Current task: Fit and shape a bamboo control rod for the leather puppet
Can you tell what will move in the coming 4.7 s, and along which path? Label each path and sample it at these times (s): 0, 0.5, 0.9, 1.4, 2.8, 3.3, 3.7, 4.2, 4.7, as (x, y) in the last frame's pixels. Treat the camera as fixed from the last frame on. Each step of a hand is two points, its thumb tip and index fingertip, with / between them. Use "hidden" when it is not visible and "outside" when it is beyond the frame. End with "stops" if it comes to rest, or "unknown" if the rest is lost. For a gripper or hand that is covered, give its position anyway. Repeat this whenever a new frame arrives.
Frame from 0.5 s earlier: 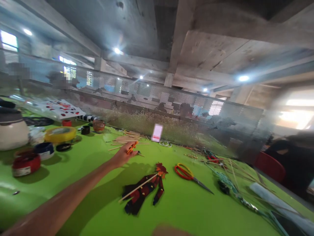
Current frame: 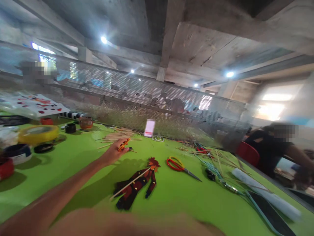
wire stripper pliers with orange handles and black jaws: (124, 146) (129, 160) (145, 153) (163, 146) (145, 158) stops
left hand: (130, 147)/(130, 139) (132, 157)/(135, 148) (134, 158)/(140, 157) (136, 163)/(135, 161) unknown

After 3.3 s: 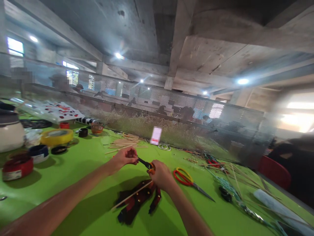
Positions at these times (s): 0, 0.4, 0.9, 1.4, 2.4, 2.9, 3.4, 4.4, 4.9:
left hand: (138, 160)/(136, 156) (139, 161)/(136, 156) (140, 160)/(137, 156) (139, 160)/(136, 157) (139, 158)/(137, 159) (137, 164)/(136, 164) (134, 162)/(135, 161) (136, 157)/(135, 157) (138, 157)/(138, 157)
right hand: (150, 172)/(150, 170) (151, 171)/(150, 170) (147, 170)/(151, 173) (150, 172)/(150, 175) (149, 176)/(154, 178) (146, 180)/(152, 183) (138, 176)/(147, 181) (135, 176)/(139, 176) (138, 178)/(148, 182)

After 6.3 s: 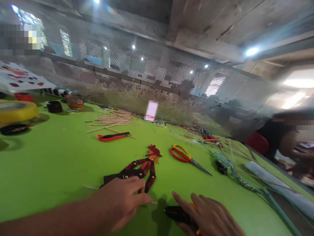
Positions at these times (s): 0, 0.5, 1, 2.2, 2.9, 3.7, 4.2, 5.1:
wire stripper pliers with orange handles and black jaws: (184, 216) (174, 212) (173, 211) (173, 211) stops
thin bamboo rod: (119, 195) (118, 193) (120, 193) (120, 194) (121, 193) (116, 197) (115, 197) (111, 199)
left hand: (132, 206)/(147, 208) (137, 201)/(147, 203) (140, 201)/(149, 206) (139, 202)/(150, 205) (145, 199)/(140, 207) (137, 200)/(139, 216) (136, 200)/(136, 218) (134, 204)/(140, 211)
right hand: (186, 221)/(177, 195) (177, 218)/(171, 197) (174, 218)/(171, 197) (174, 214)/(171, 198) (171, 219)/(170, 199) (168, 222)/(170, 201) (167, 222)/(169, 202) (168, 218)/(170, 198)

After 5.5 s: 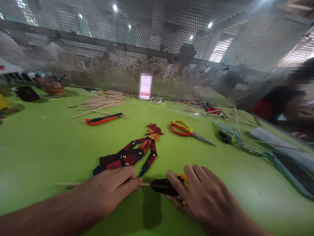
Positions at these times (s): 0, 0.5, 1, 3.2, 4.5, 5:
wire stripper pliers with orange handles and black jaws: (172, 187) (172, 189) (173, 185) outside (181, 223) outside
thin bamboo rod: (103, 184) (99, 183) (96, 182) (0, 235) outside hidden
left hand: (131, 189)/(139, 190) (131, 192)/(134, 199) (128, 178)/(131, 188) outside/(112, 227) outside/(113, 218) unknown
right hand: (171, 191)/(169, 174) (167, 198)/(169, 180) (173, 190)/(174, 174) outside/(172, 210) outside/(157, 208) outside/(156, 228)

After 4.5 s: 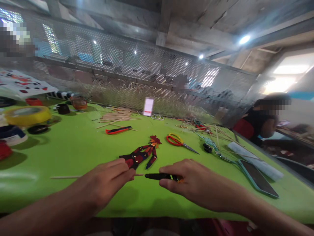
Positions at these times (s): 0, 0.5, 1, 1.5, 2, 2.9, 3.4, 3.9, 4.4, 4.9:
wire stripper pliers with orange handles and black jaws: (170, 178) (169, 181) (167, 184) (160, 181) (171, 188) (156, 189) (166, 193) (166, 195) (158, 192) (172, 210)
thin bamboo rod: (97, 176) (98, 176) (96, 184) (99, 178) (105, 179) (92, 183) (96, 182) (99, 186) (94, 182) (129, 199)
left hand: (127, 181)/(138, 178) (129, 180)/(135, 184) (132, 180)/(124, 200) (124, 181)/(137, 183) (138, 185)/(141, 184) (126, 191)/(130, 190) (129, 185)/(131, 189) (125, 182)/(125, 197) (113, 193)/(128, 186) (120, 204)/(131, 194)
right hand: (161, 180)/(159, 176) (161, 185)/(158, 182) (162, 192)/(165, 173) (158, 184)/(164, 201) (164, 197)/(161, 182) (158, 194)/(179, 206) (161, 205)/(162, 181) (160, 203)/(163, 183) (159, 196)/(175, 225) (167, 220)/(164, 190)

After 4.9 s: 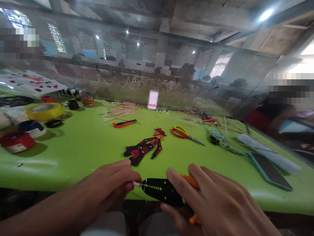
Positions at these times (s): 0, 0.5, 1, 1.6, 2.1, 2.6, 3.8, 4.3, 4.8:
wire stripper pliers with orange handles and black jaws: (176, 193) (179, 196) (178, 191) (180, 181) (175, 182) (176, 184) (179, 188) (179, 189) (179, 191)
thin bamboo rod: (136, 184) (112, 177) (101, 178) (101, 174) (100, 174) (101, 174) (104, 174) (102, 177) (99, 180)
left hand: (128, 187)/(137, 179) (135, 179)/(139, 185) (127, 182)/(139, 172) (130, 175)/(141, 166) (132, 180)/(145, 169) (132, 180)/(145, 171) (132, 184)/(156, 169) (134, 188)/(158, 172) (134, 186)/(157, 171)
right hand: (170, 201)/(168, 176) (174, 202)/(171, 174) (169, 197)/(165, 177) (180, 184)/(173, 163) (177, 186)/(172, 166) (177, 190)/(173, 167) (174, 194)/(174, 170) (176, 198)/(175, 172) (184, 200)/(177, 176)

